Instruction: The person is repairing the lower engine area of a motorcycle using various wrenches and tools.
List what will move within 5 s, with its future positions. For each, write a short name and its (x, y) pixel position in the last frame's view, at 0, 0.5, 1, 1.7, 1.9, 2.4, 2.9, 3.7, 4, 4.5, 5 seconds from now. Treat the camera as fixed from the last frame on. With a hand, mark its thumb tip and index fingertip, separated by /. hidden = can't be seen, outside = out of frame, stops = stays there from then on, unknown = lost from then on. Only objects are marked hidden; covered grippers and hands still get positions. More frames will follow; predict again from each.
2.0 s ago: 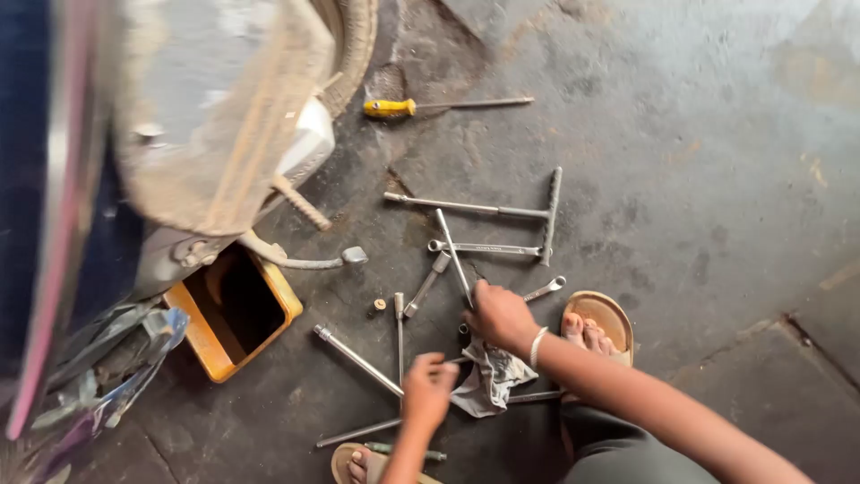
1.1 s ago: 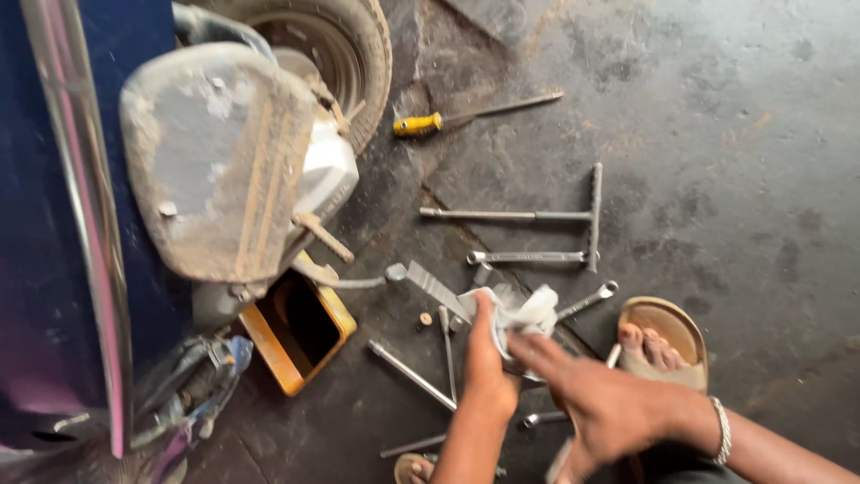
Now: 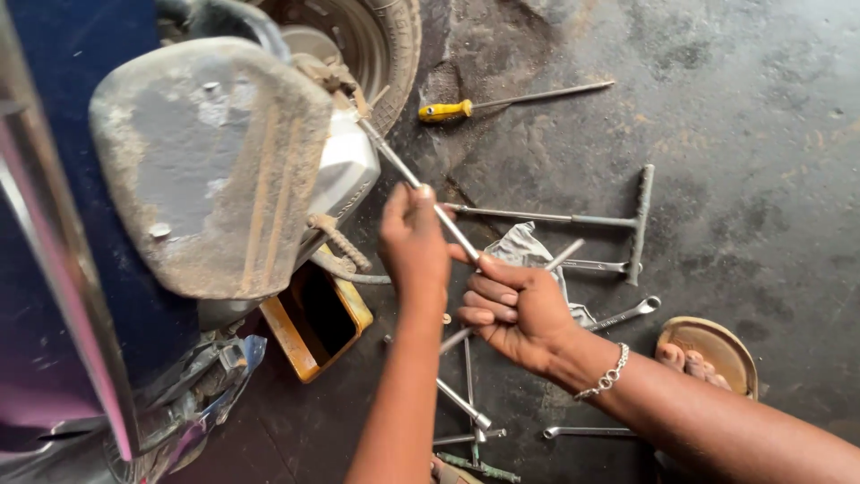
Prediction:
steel T-handle socket wrench: (441, 218) (412, 225) (416, 218) (399, 229) (403, 230) (392, 226) (416, 238) (560, 205) (448, 278) (373, 304) (363, 309)
small steel bolt: hidden hidden hidden hidden hidden hidden hidden (438, 210) (426, 260) stops
left hand: (426, 186)/(416, 178) (420, 264)/(421, 239) (405, 317)/(405, 300) (358, 225)/(377, 211) (340, 199)/(357, 174) (344, 156)/(360, 142) (356, 134)/(360, 127) (450, 202)/(454, 191) (384, 206)/(410, 199) (308, 230)/(314, 234) (301, 237)/(311, 237)
right hand: (471, 279)/(456, 268) (458, 298)/(450, 285) (439, 263)/(439, 258) (414, 277)/(415, 261) (412, 268)/(429, 252) (414, 264)/(415, 252) (424, 278)/(441, 267) (594, 200)/(589, 190) (485, 352)/(466, 262) (402, 356)/(393, 345) (393, 356)/(380, 353)

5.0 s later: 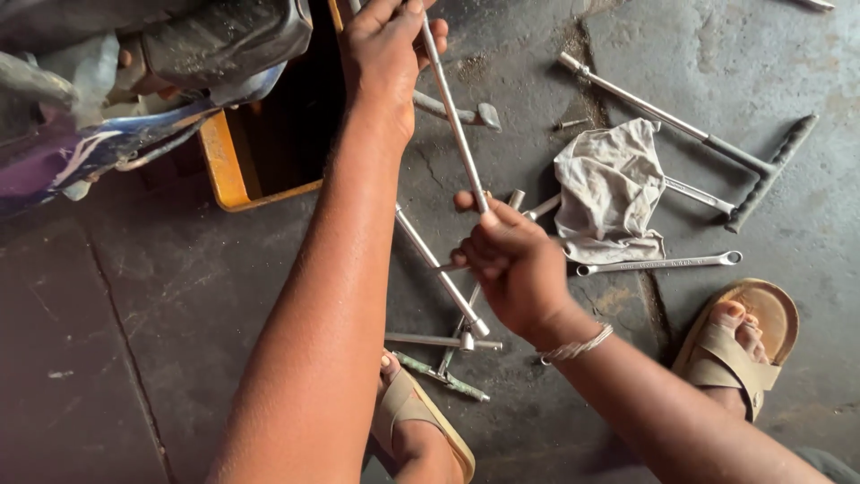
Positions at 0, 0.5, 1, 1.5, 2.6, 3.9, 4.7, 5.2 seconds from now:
steel T-handle socket wrench: (460, 137) (439, 108) (446, 116) (446, 112) (466, 123) (455, 129) (493, 163) (667, 115)
left hand: outside/(431, 1) (583, 219)/(554, 233) (416, 89)/(432, 70) outside outside/(423, 0) outside (425, 49)/(443, 64) (438, 98)/(447, 83)
right hand: (486, 210)/(459, 203) (474, 212)/(491, 191) (456, 218)/(452, 207) (458, 206)/(451, 208) (479, 168)/(454, 155) (444, 197)/(460, 184) (501, 194)/(499, 196) (678, 77)/(632, 88)

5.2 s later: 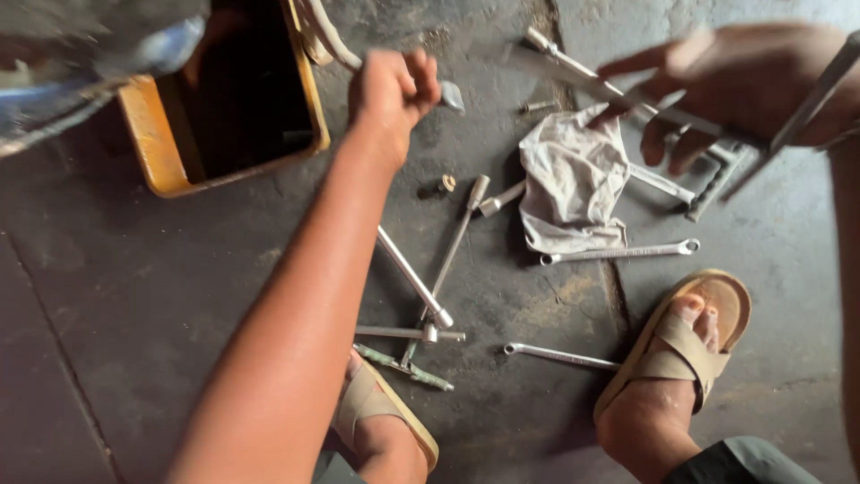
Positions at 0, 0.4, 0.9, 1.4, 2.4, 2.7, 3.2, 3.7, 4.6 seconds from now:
steel T-handle socket wrench: (645, 109) (590, 73) (493, 71) (476, 77) (478, 55) (490, 33) (469, 43) (461, 53) (468, 45)
right hand: (660, 70)/(610, 77) (627, 194)/(576, 41) (524, 173)/(509, 107) (493, 174)/(490, 116) (511, 169)/(502, 185) (474, 177)/(494, 135) (490, 179)/(500, 155) (460, 110)/(455, 117) (455, 111)/(462, 101)

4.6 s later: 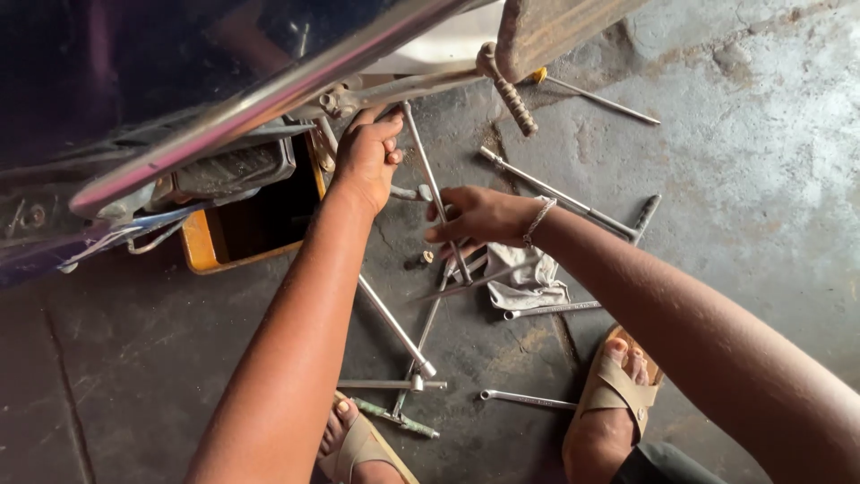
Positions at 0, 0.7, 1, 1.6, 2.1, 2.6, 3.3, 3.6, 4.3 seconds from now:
steel T-handle socket wrench: (435, 192) (440, 206) (439, 211) (441, 201) (457, 236) (511, 191) (515, 180) (482, 187) (473, 186)
left hand: (399, 123)/(399, 97) (407, 127)/(409, 121) (398, 116)/(405, 115) (398, 103)/(413, 113) (400, 108)/(412, 107) (468, 228)/(460, 230) (444, 96)/(444, 94) (448, 98)/(438, 99) (445, 101)/(440, 89)
right hand: (428, 234)/(432, 226) (447, 243)/(434, 236) (437, 248)/(434, 237) (452, 252)/(440, 249) (477, 286)/(466, 282) (513, 236)/(519, 202) (526, 226)/(519, 192) (500, 252)/(493, 219) (494, 239)/(474, 230)

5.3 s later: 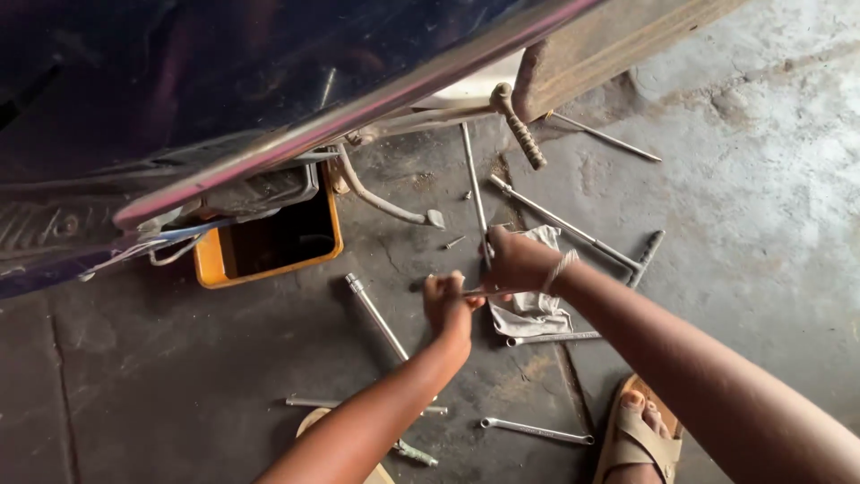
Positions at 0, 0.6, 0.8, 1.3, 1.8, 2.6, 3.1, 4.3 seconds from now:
steel T-handle socket wrench: (477, 202) (485, 192) (484, 202) (477, 202) (480, 207) (487, 221) (499, 252) (512, 272)
left hand: (457, 273)/(452, 280) (443, 146)/(443, 129) (455, 144)/(459, 115) (456, 132)/(458, 107) (451, 118)/(452, 123) (453, 114)/(465, 123) (445, 112)/(456, 112) (440, 312)/(435, 266)
right hand: (484, 285)/(488, 255) (489, 233)/(484, 227) (479, 238)/(488, 226) (478, 223)/(473, 215) (467, 231)/(466, 223) (479, 235)/(478, 239) (491, 268)/(490, 267) (544, 249)/(540, 248)

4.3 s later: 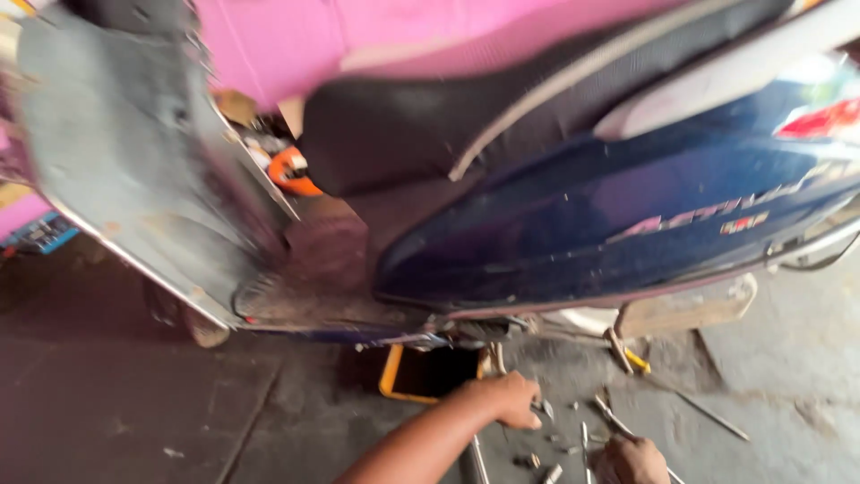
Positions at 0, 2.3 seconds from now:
left hand: (536, 430)/(537, 402) (36, 467)/(44, 440)
right hand: (617, 442)/(613, 443) (25, 354)/(26, 421)

